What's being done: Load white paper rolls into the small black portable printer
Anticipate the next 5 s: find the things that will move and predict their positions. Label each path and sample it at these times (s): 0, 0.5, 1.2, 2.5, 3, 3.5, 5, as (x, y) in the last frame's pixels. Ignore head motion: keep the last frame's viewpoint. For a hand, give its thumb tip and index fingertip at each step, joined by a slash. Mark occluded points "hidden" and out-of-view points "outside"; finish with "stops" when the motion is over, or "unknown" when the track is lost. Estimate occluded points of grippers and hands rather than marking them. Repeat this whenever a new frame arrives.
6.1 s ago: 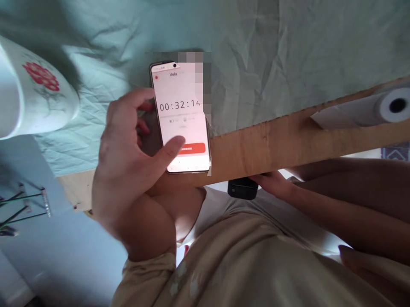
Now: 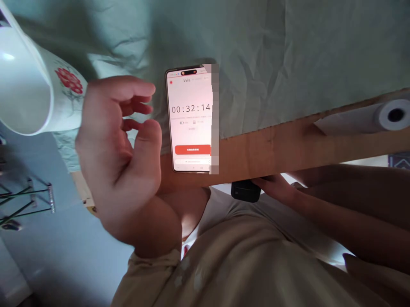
small black portable printer: (245, 190) (246, 190) (246, 190) (246, 190) (255, 186) (268, 201) (294, 202)
thin white paper roll: hidden hidden hidden hidden outside outside (376, 224)
left hand: (147, 126)/(153, 94) (141, 141)/(138, 127) (147, 131)/(147, 108) (155, 122)/(156, 102) (171, 143)/(145, 131) (260, 220)/(244, 214) (295, 190)/(285, 183)
right hand: (250, 177)/(248, 178) (250, 177)/(248, 177) (250, 178)/(248, 178) (251, 178)/(248, 177) (259, 185)/(254, 171) (273, 199)/(263, 183) (356, 222)/(390, 212)

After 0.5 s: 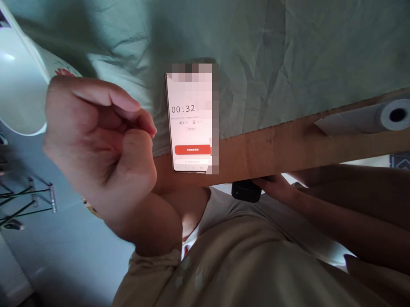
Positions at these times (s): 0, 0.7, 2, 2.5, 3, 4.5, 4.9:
small black portable printer: (246, 190) (246, 190) (246, 190) (255, 186) (268, 201) (295, 202) (290, 200)
thin white paper roll: hidden hidden hidden outside outside (377, 225) (301, 192)
left hand: (140, 141)/(137, 127) (146, 131)/(146, 108) (154, 122)/(156, 102) (170, 143)/(143, 132) (260, 220)/(244, 215) (295, 190)/(286, 183) (289, 189)/(282, 180)
right hand: (250, 177)/(249, 177) (250, 178)/(249, 178) (251, 178)/(248, 177) (259, 185)/(254, 171) (273, 199)/(263, 183) (357, 223)/(391, 213) (307, 199)/(308, 198)

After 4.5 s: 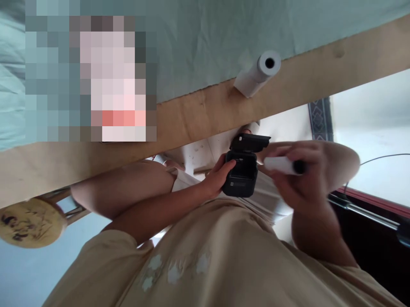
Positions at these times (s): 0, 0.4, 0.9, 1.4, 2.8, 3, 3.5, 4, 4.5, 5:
thin white paper roll: (283, 166) (245, 161) (241, 166) (242, 174) (238, 185) (241, 179) (239, 177) (250, 175) (351, 53) (300, 43)
left hand: (238, 159)/(235, 158) (234, 159)/(232, 155) (239, 166)/(232, 155) (246, 180)/(235, 153) (232, 153)/(237, 154) (234, 154)/(238, 155) (236, 161)/(236, 156) (239, 163)/(235, 157) (239, 160)/(234, 156) (231, 157)/(228, 154)
right hand: (272, 169)/(284, 150) (248, 166)/(246, 163) (243, 179)/(241, 181) (276, 156)/(271, 140) (241, 183)/(247, 156) (251, 173)/(261, 158) (246, 168)/(243, 164) (254, 176)/(252, 160) (322, 83)/(356, 27) (257, 91)/(267, 39)

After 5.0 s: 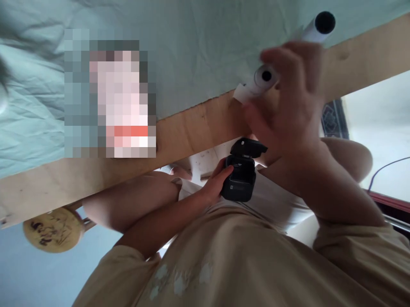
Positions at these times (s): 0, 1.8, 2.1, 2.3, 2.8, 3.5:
small black portable printer: (240, 176) (231, 165) stops
thick white paper roll: (258, 84) (233, 167) (236, 176) (233, 178) stops
left hand: (237, 165)/(233, 161) (234, 171)/(224, 150) (234, 172)/(222, 149) (232, 167)/(222, 149) (218, 152)/(221, 150) (219, 151)/(223, 152)

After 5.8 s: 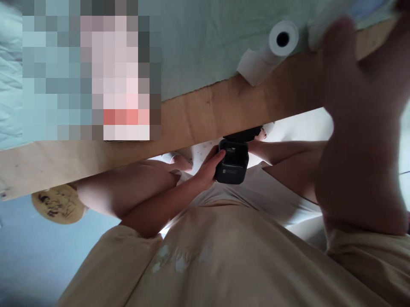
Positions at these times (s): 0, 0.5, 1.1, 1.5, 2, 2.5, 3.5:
thin white paper roll: hidden (339, 115) (237, 149) (236, 151) (234, 155) (236, 168) (228, 163)
left hand: (228, 148)/(226, 150) (227, 148)/(225, 149) (228, 144)/(225, 144) (227, 146)/(225, 143) (235, 157)/(226, 142) (236, 163)/(227, 141) (216, 136)/(217, 143)

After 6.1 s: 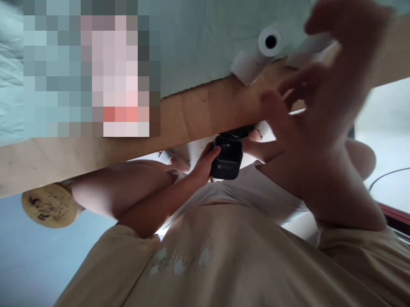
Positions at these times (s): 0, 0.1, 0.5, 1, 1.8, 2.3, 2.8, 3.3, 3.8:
thick white paper roll: (260, 53) (260, 53) (245, 163) (231, 149) (231, 154) (233, 166) (224, 169) (225, 166) (227, 154)
left hand: (223, 144)/(221, 146) (223, 145)/(221, 146) (216, 146)/(215, 147) (220, 143)/(218, 143) (229, 157)/(223, 140) (231, 162)/(224, 140) (214, 144)/(218, 142) (212, 147)/(215, 142) (218, 145)/(219, 142)

